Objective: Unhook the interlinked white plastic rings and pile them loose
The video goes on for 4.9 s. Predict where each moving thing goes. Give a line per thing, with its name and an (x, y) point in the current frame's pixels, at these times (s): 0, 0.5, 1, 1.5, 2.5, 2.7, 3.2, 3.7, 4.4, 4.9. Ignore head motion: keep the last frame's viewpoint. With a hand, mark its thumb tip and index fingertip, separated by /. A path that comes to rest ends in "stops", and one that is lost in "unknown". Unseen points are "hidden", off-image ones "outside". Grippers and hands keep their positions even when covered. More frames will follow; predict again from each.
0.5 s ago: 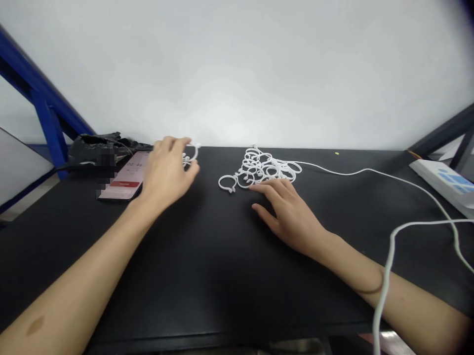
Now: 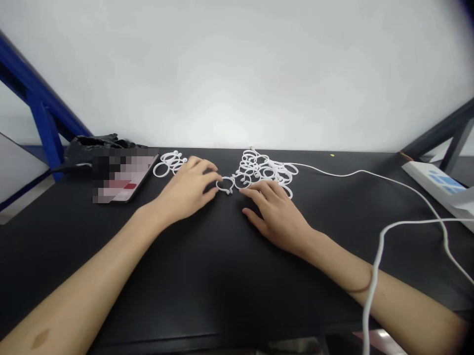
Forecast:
white plastic ring: (224, 184) (246, 199) (245, 201) (246, 202) (177, 160) (175, 161) hidden hidden hidden hidden
white plastic ring: hidden hidden hidden hidden (255, 197) (254, 193) (249, 195) (251, 201) (247, 204) (214, 173)
left hand: (216, 185)/(220, 181) (250, 206)/(247, 208) (250, 210)/(251, 193) (251, 213)/(251, 195) (194, 162)/(185, 154) (233, 181)/(231, 183) (249, 205)/(246, 207) (252, 211)/(247, 212) (248, 212)/(253, 192) (217, 178)/(216, 164)
right hand: (245, 208)/(240, 191) (258, 201)/(252, 195) (258, 203)/(254, 196) (262, 203)/(255, 201) (260, 204)/(258, 206) (261, 203)/(257, 205) (260, 205)/(259, 187) (261, 202)/(257, 194) (261, 207)/(258, 206) (262, 197)/(261, 191)

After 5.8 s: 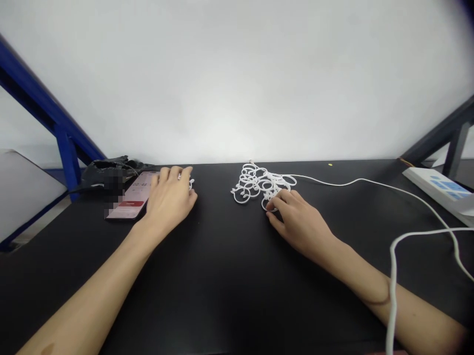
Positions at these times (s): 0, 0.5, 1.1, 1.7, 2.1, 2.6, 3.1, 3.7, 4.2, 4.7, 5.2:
white plastic ring: (183, 183) (181, 196) stops
white plastic ring: (270, 203) (254, 209) (244, 214) (244, 221) (245, 211) (248, 212) (247, 215) (247, 217) (237, 204) (189, 187) (194, 190)
left hand: (192, 187)/(190, 170) (246, 212)/(245, 214) (240, 207)/(241, 211) (247, 210)/(251, 212) (249, 215)/(250, 217) (255, 225)/(251, 224) (254, 226)/(251, 204) (254, 226)/(252, 208) (243, 211)/(240, 194) (198, 188)/(192, 176) (234, 209)/(236, 200)
right hand: (269, 212)/(269, 211) (260, 218)/(257, 217) (255, 228)/(248, 214) (259, 218)/(253, 213) (263, 215)/(257, 214) (261, 215)/(255, 205) (262, 216)/(255, 212) (261, 216)/(255, 214) (261, 214)/(256, 200) (259, 216)/(258, 207) (263, 214)/(263, 214)

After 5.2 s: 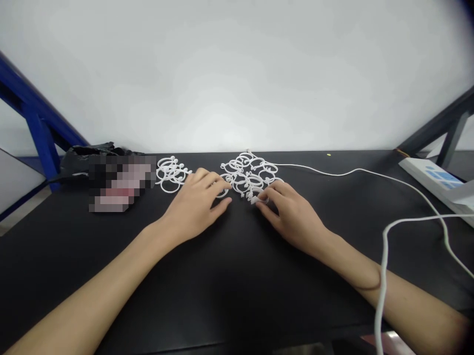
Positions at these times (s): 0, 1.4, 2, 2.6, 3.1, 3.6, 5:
white plastic ring: (260, 198) (243, 205) (246, 201) (190, 170) stops
white plastic ring: hidden hidden (255, 204) (256, 203) (252, 202) (246, 199) (248, 201)
left hand: (229, 198)/(231, 189) (249, 217)/(241, 217) (246, 210)/(244, 212) (191, 172)/(192, 171) (217, 186)/(223, 184) (240, 205)/(241, 205) (246, 211)/(246, 207)
right hand: (260, 203)/(260, 203) (254, 209)/(248, 199) (259, 200)/(254, 190) (252, 216)/(247, 206) (256, 210)/(254, 211) (259, 202)/(251, 195) (261, 201)/(255, 198)

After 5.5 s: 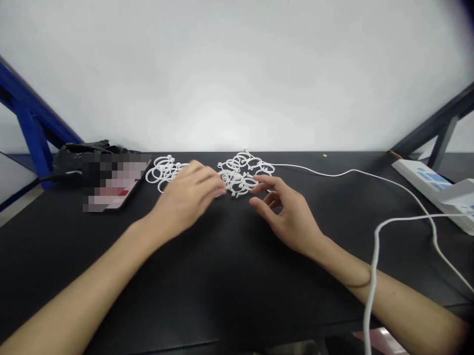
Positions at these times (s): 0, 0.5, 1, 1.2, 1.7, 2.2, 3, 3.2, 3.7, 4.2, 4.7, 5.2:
white plastic ring: (213, 183) (188, 169) (170, 160) (170, 160) (170, 161) hidden hidden hidden hidden hidden hidden hidden
white plastic ring: (218, 189) (218, 189) (218, 189) (218, 189) (223, 191) (245, 205) (244, 204) (244, 204) (191, 164) (176, 164) (176, 164) hidden
bunch of interlinked white rings: hidden hidden hidden hidden hidden hidden hidden hidden (240, 186) (240, 186) (243, 188) (249, 194)
right hand: (253, 201)/(253, 179) (250, 210)/(246, 202) (250, 212)/(245, 206) (249, 212)/(245, 205) (251, 207)/(248, 188) (261, 203)/(249, 195) (255, 206)/(253, 202) (257, 205)/(255, 203) (255, 202)/(251, 195) (254, 202)/(249, 192) (256, 198)/(252, 190) (265, 190)/(252, 182)

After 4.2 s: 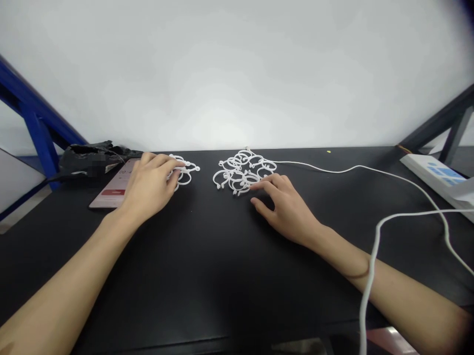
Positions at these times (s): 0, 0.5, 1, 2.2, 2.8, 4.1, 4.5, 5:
white plastic ring: (221, 178) (221, 181) (221, 185) (243, 199) (193, 164) (179, 165) hidden hidden
bunch of interlinked white rings: (240, 183) (243, 186) (249, 191) (246, 189) (249, 190) (247, 193) (248, 198) (244, 193)
left hand: (181, 171)/(185, 167) (214, 189)/(220, 185) (224, 190)/(219, 194) (242, 209)/(242, 208) (195, 173)/(197, 174) (225, 198)/(231, 193) (238, 206)/(242, 200) (233, 201)/(234, 202)
right hand: (255, 199)/(250, 189) (257, 195)/(253, 187) (266, 187)/(252, 179) (256, 198)/(251, 195) (255, 198)/(251, 187) (259, 193)/(252, 186) (256, 196)/(253, 186) (261, 188)/(256, 181)

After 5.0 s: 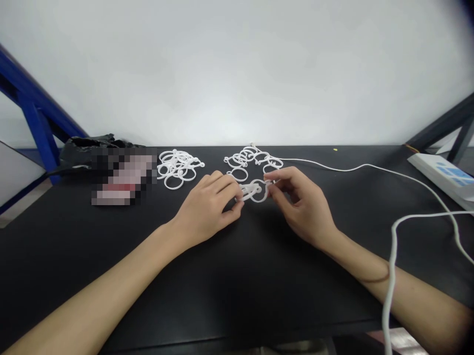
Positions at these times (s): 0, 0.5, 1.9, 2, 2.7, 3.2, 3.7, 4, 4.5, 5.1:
bunch of interlinked white rings: (252, 191) (251, 186) (247, 191) (248, 191) (249, 191) (248, 190) (248, 190) (248, 190) (254, 193) (255, 206)
white plastic ring: hidden hidden hidden hidden (254, 199) (249, 204) (252, 204) (248, 198) (179, 162) hidden
left hand: (239, 199)/(240, 201) (234, 189)/(234, 192) (228, 184)/(232, 180) (230, 184)/(234, 182) (246, 206)/(246, 208) (241, 208)/(245, 213) (247, 212)/(250, 208) (246, 207)/(247, 206) (185, 167)/(184, 168) (247, 203)/(249, 189)
right hand: (269, 187)/(265, 179) (269, 189)/(264, 182) (266, 195)/(262, 185) (259, 203)/(256, 191) (262, 195)/(262, 190) (260, 202)/(254, 194) (263, 201)/(261, 197) (261, 199)/(258, 196) (259, 202)/(253, 196) (264, 195)/(251, 191)

